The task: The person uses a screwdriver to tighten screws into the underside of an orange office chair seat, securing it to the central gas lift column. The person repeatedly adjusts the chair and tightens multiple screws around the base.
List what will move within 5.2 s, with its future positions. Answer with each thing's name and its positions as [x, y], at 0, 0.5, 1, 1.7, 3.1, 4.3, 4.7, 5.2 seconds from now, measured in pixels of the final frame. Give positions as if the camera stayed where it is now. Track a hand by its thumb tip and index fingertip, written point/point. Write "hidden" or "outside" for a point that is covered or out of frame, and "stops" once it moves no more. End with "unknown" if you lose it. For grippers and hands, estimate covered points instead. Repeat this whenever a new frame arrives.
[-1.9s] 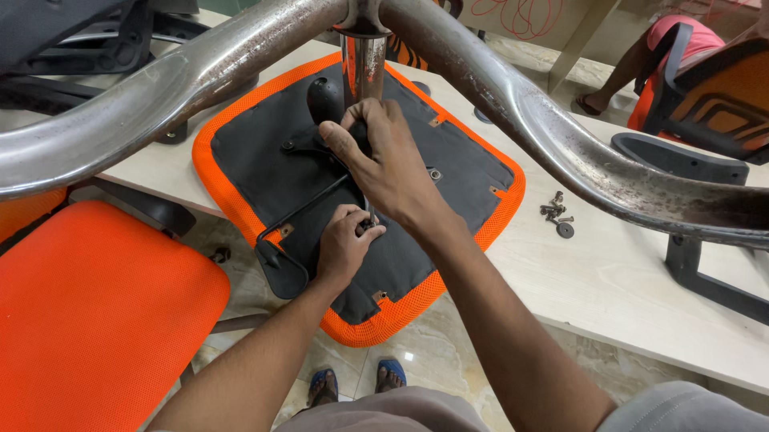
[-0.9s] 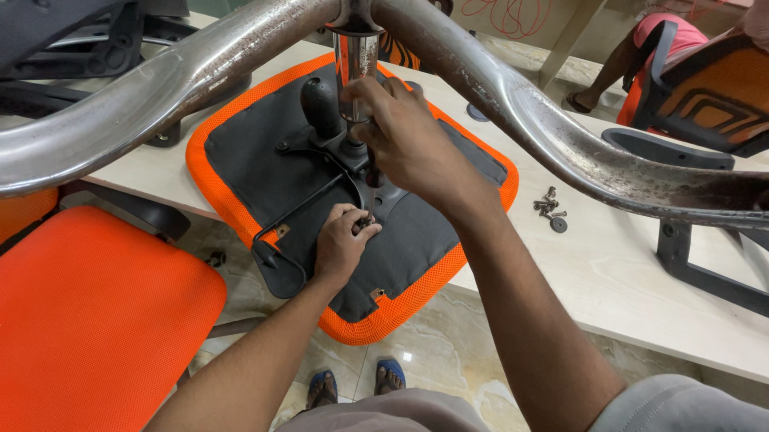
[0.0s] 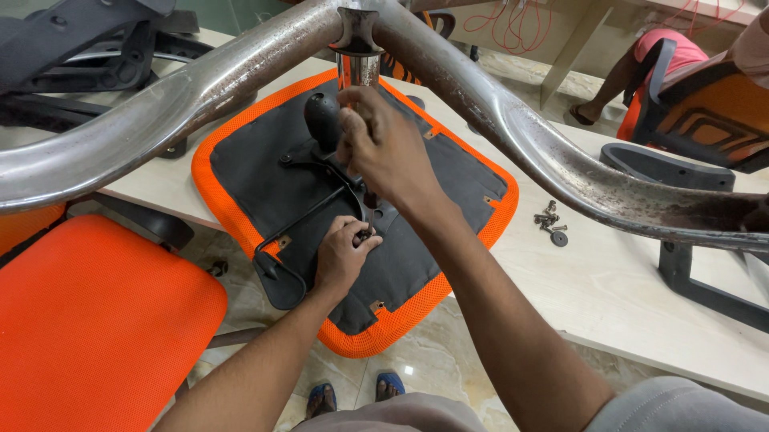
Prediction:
right hand: [341, 113]/[339, 106] [319, 138]/[328, 158] [382, 167]/[348, 145] [331, 151]/[321, 132] [327, 138]/[339, 129] [314, 129]/[322, 159] [358, 158]/[333, 141] [344, 140]/[365, 130]

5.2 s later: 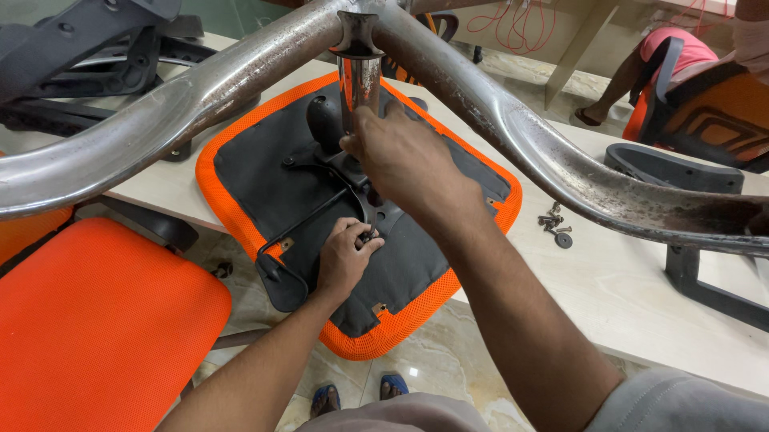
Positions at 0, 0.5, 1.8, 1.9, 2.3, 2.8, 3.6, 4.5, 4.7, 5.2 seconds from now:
black-handled screwdriver: [375, 197] [370, 199] [375, 189] [358, 186] [371, 187] [369, 194] [374, 187] [367, 203] [372, 196] [376, 194]
right hand: [346, 142]/[366, 132] [338, 141]/[370, 126] [337, 147]/[350, 124] [327, 164]/[324, 134] [339, 137]/[360, 125] [324, 119]/[360, 97] [357, 146]/[353, 136] [320, 125]/[326, 159] [333, 140]/[374, 132] [324, 131]/[356, 127]

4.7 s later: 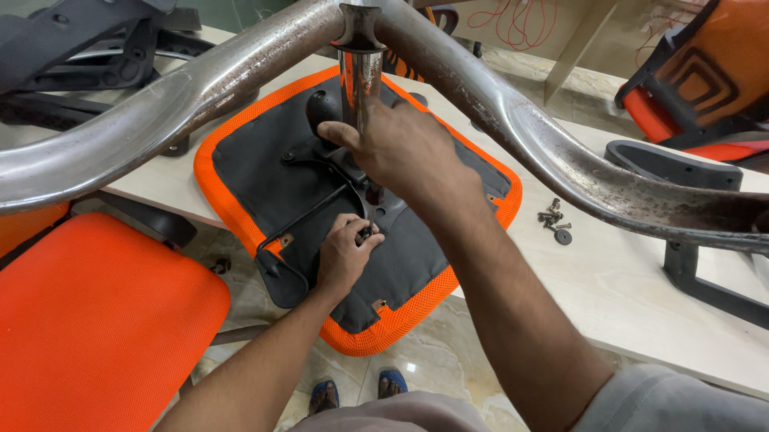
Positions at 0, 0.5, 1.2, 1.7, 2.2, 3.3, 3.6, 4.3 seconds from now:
black-handled screwdriver: [374, 192] [378, 190] [365, 175] [367, 184] [367, 180] [326, 179] [294, 250] [400, 203]
right hand: [334, 136]/[375, 128] [324, 126]/[357, 123] [339, 146]/[379, 155] [331, 130]/[370, 130] [331, 132]/[366, 127] [326, 146]/[344, 113] [289, 238]/[309, 243] [405, 210]/[410, 198]

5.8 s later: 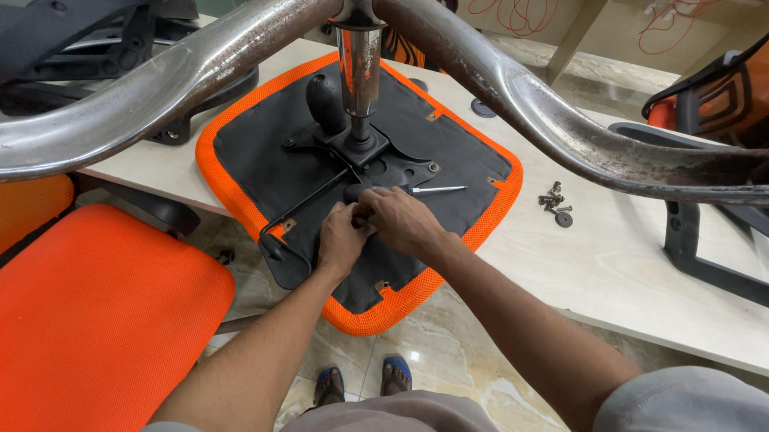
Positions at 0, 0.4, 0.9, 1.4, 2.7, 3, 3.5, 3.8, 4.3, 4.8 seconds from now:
black-handled screwdriver: [402, 191] [402, 191] [402, 191] [402, 191] [402, 191] [402, 191] [402, 191] [406, 205] [409, 191] [448, 192]
orange chair seat with metal base: [358, 180] [358, 180] [358, 180] [358, 180] [358, 180] [358, 180] [377, 176] [380, 183] [400, 187] [395, 173]
long dark screw: hidden hidden hidden hidden [367, 223] [370, 222] [391, 216] [410, 225] [441, 225] [530, 236]
left hand: [374, 225]/[368, 213] [372, 225]/[365, 214] [376, 225]/[367, 211] [377, 226]/[366, 216] [370, 232]/[365, 215] [371, 231]/[364, 212] [367, 216]/[344, 191] [375, 224]/[361, 209] [396, 229]/[367, 223] [440, 234]/[414, 232]
right hand: [371, 225]/[366, 214] [370, 227]/[366, 216] [373, 226]/[366, 213] [375, 220]/[363, 214] [373, 219]/[363, 213] [366, 217]/[354, 202] [393, 207]/[392, 209] [403, 213]/[400, 218] [436, 214]/[433, 214] [522, 237]/[525, 232]

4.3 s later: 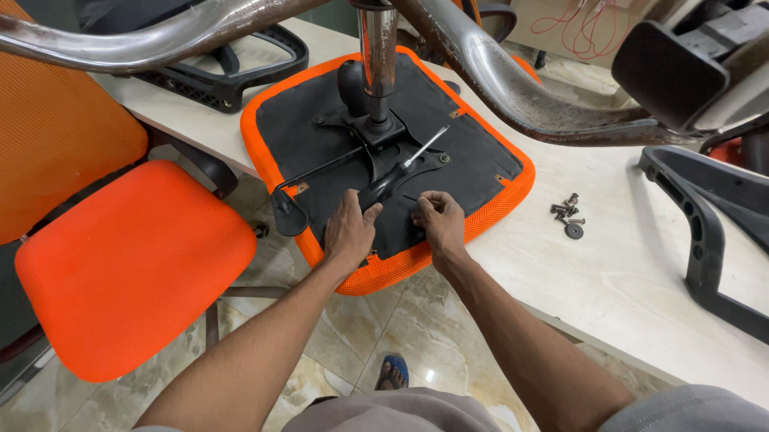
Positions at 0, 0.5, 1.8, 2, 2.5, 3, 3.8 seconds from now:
black-handled screwdriver: [399, 172] [433, 176] [468, 198] [476, 166] [496, 148] [494, 169] [487, 134]
orange chair seat with metal base: [384, 162] [377, 145] [385, 149] [371, 150] [370, 159] [360, 158] [355, 157]
long dark screw: [412, 199] [508, 233] [578, 208] stops
left hand: [381, 205]/[358, 197] [419, 214]/[398, 211] [458, 223]/[434, 210] [388, 263]/[347, 283] [394, 250]/[351, 292] [346, 257]/[297, 288] [388, 218]/[369, 206]
right hand: [421, 198]/[420, 198] [509, 239]/[513, 236] [472, 201]/[464, 190] [467, 174]/[476, 166] [471, 160]/[478, 162] [471, 185]/[477, 188] [472, 129]/[473, 143]

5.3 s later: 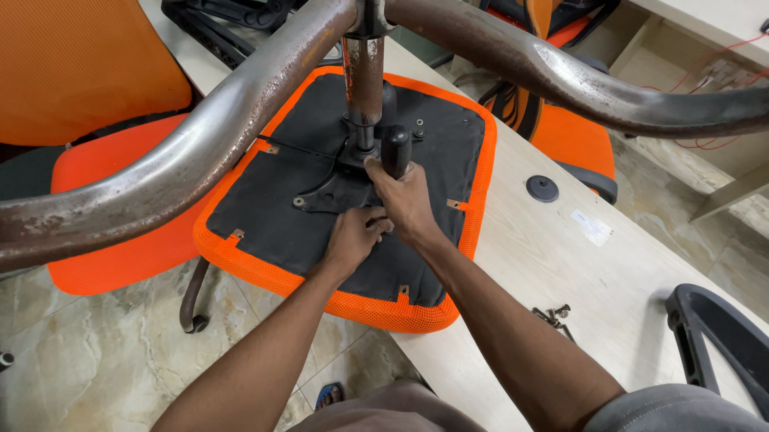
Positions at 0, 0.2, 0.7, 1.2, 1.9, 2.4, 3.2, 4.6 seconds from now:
black-handled screwdriver: [394, 168] [395, 165] [399, 162] [392, 168] [401, 167] [405, 156] [401, 170] [370, 161]
left hand: [390, 223]/[392, 218] [386, 220]/[392, 212] [386, 221]/[389, 214] [377, 222]/[386, 211] [382, 228]/[387, 225] [381, 227]/[387, 220] [371, 218]/[385, 212] [389, 221]/[390, 217]
right hand: [369, 161]/[383, 184] [367, 158]/[384, 183] [374, 153]/[388, 177] [367, 163]/[379, 182] [379, 131]/[384, 156] [391, 120]/[394, 141] [397, 110]/[396, 133] [343, 120]/[365, 121]

